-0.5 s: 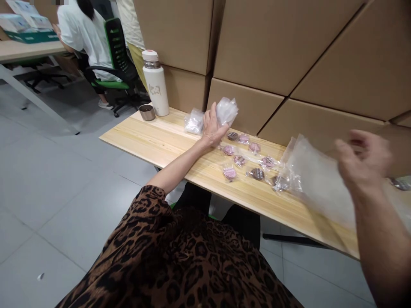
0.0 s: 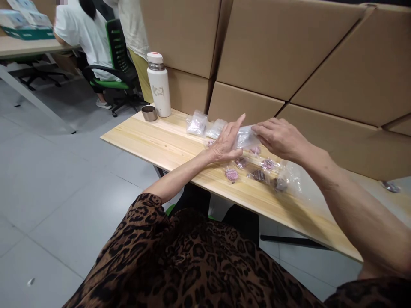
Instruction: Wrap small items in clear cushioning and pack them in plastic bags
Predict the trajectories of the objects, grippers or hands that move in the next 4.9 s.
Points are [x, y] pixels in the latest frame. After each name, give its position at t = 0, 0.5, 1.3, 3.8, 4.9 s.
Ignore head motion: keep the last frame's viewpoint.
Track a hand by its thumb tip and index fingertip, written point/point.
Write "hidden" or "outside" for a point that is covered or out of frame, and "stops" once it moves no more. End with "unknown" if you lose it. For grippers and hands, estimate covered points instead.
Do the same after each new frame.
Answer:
small clear plastic bag: [246, 137] [276, 109] [250, 127] hidden hidden
small clear plastic bag: [216, 129] [216, 129] [216, 129] [216, 134] [241, 138]
left hand: [245, 151]/[248, 117] [248, 151]/[244, 117] [238, 127]/[240, 129] [208, 152]/[208, 153] [246, 148]/[246, 144]
right hand: [254, 139]/[252, 138] [314, 91]/[316, 97] [246, 149]/[248, 139] [215, 128]/[223, 127] [254, 147]/[253, 147]

